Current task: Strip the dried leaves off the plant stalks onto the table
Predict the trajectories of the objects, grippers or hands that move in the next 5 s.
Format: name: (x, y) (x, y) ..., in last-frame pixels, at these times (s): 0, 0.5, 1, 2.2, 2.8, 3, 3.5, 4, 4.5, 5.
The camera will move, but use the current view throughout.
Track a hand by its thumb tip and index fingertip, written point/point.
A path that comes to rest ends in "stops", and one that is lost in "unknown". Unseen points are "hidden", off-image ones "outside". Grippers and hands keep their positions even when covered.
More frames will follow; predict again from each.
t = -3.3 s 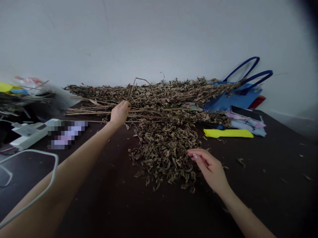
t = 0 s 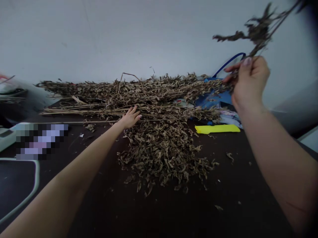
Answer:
dried leafy plant stalk: (219, 87) (233, 98) (253, 112) (155, 154) (155, 143) (154, 133) (149, 139) stops
left hand: (141, 117)/(141, 113) (142, 117)/(141, 113) (142, 118)/(141, 111) (146, 147)/(148, 146) (143, 146)/(145, 144) (123, 135)/(122, 135) (115, 132)/(115, 129) (116, 132)/(119, 130) (115, 131)/(115, 126) (117, 134)/(117, 132)

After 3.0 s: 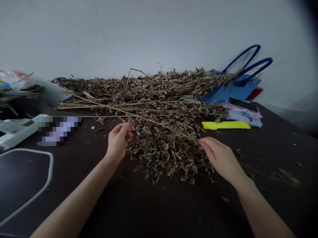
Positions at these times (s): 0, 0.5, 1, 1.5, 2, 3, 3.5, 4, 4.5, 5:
dried leafy plant stalk: (161, 126) (157, 130) (158, 130) (159, 130) (157, 130) (156, 134) (161, 138) (160, 142) stops
left hand: (132, 125)/(132, 126) (125, 123)/(125, 120) (126, 123)/(128, 122) (124, 122)/(125, 117) (126, 125)/(126, 123) (142, 130)/(144, 134) (148, 133)/(150, 137) (150, 136)/(151, 142) (152, 138)/(152, 145) (150, 139)/(150, 146)
right hand: (202, 145)/(198, 145) (200, 146)/(197, 146) (201, 145)/(198, 146) (201, 146)/(198, 146) (201, 146)/(198, 147) (198, 149)/(194, 148) (192, 152)/(189, 149) (187, 155)/(185, 149) (190, 153)/(184, 150) (193, 152)/(187, 151)

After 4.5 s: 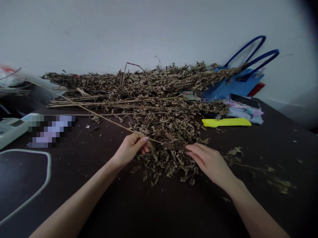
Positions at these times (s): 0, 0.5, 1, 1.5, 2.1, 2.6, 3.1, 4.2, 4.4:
dried leafy plant stalk: (159, 142) (157, 141) (162, 137) (162, 139) (160, 146) (158, 144) (160, 145) (150, 136) (152, 136)
left hand: (150, 138)/(149, 146) (147, 139)/(147, 147) (148, 141)/(151, 138) (150, 141)/(150, 137) (154, 142)/(154, 143) (152, 140)/(151, 142) (151, 139)/(151, 141) (141, 131)/(140, 134) (140, 129)/(139, 132)
right hand: (190, 153)/(184, 149) (193, 152)/(186, 151) (194, 151)/(190, 148) (192, 153)/(186, 152) (180, 165)/(178, 147) (168, 197)/(176, 193) (163, 207)/(174, 201) (172, 174)/(164, 166) (171, 188)/(164, 183)

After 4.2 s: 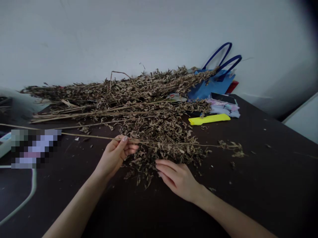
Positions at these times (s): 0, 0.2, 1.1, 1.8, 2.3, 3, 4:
dried leafy plant stalk: (139, 142) (140, 142) (142, 141) (143, 146) (146, 151) (146, 148) (154, 160)
left hand: (130, 138)/(129, 141) (128, 137)/(128, 140) (127, 137)/(128, 138) (133, 142)/(134, 139) (141, 148)/(142, 138) (139, 145)/(140, 145) (154, 160)/(160, 159)
right hand: (162, 174)/(155, 168) (161, 188)/(155, 184) (191, 148)/(187, 147) (192, 151)/(185, 149) (177, 162)/(171, 161) (178, 156)/(172, 156) (173, 162)/(169, 156)

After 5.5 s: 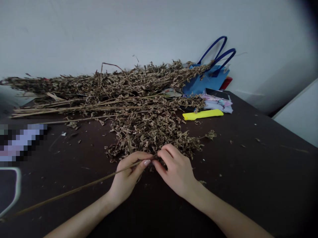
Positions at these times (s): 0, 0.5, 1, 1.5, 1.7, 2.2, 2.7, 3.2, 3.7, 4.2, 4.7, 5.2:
left hand: (148, 162)/(152, 158) (149, 162)/(153, 159) (149, 161)/(153, 159) (148, 160)/(152, 158) (148, 160)/(152, 157) (148, 159)/(151, 157) (146, 159)/(150, 156) (146, 156)/(149, 154) (146, 156)/(151, 157) (147, 157)/(151, 158) stops
right hand: (157, 160)/(159, 160) (157, 158)/(161, 164) (158, 158)/(160, 163) (158, 158)/(160, 162) (158, 159)/(159, 164) (157, 159)/(158, 163) (157, 159)/(159, 168) (157, 160)/(155, 164) (158, 160)/(153, 166) (157, 162)/(156, 169) (152, 168)/(156, 165) (159, 157)/(156, 163)

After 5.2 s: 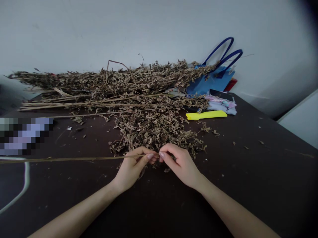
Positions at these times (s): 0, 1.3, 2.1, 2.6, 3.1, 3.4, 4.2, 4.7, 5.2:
dried leafy plant stalk: (147, 155) (148, 154) (147, 152) (146, 153) (147, 155) (145, 147) (143, 144) (144, 146) (147, 149)
left hand: (152, 155)/(156, 155) (153, 154)/(156, 156) (151, 153)/(152, 152) (151, 152)/(153, 155) (153, 154)/(154, 156) (148, 148)/(149, 149) (145, 144)/(146, 145) (146, 146)/(147, 147) (149, 150)/(151, 152)
right hand: (163, 153)/(161, 158) (165, 158)/(161, 164) (162, 161)/(157, 163) (162, 159)/(155, 164) (162, 161)/(155, 166) (159, 163)/(153, 156) (164, 154)/(161, 156) (158, 160)/(156, 160) (154, 171)/(153, 174)

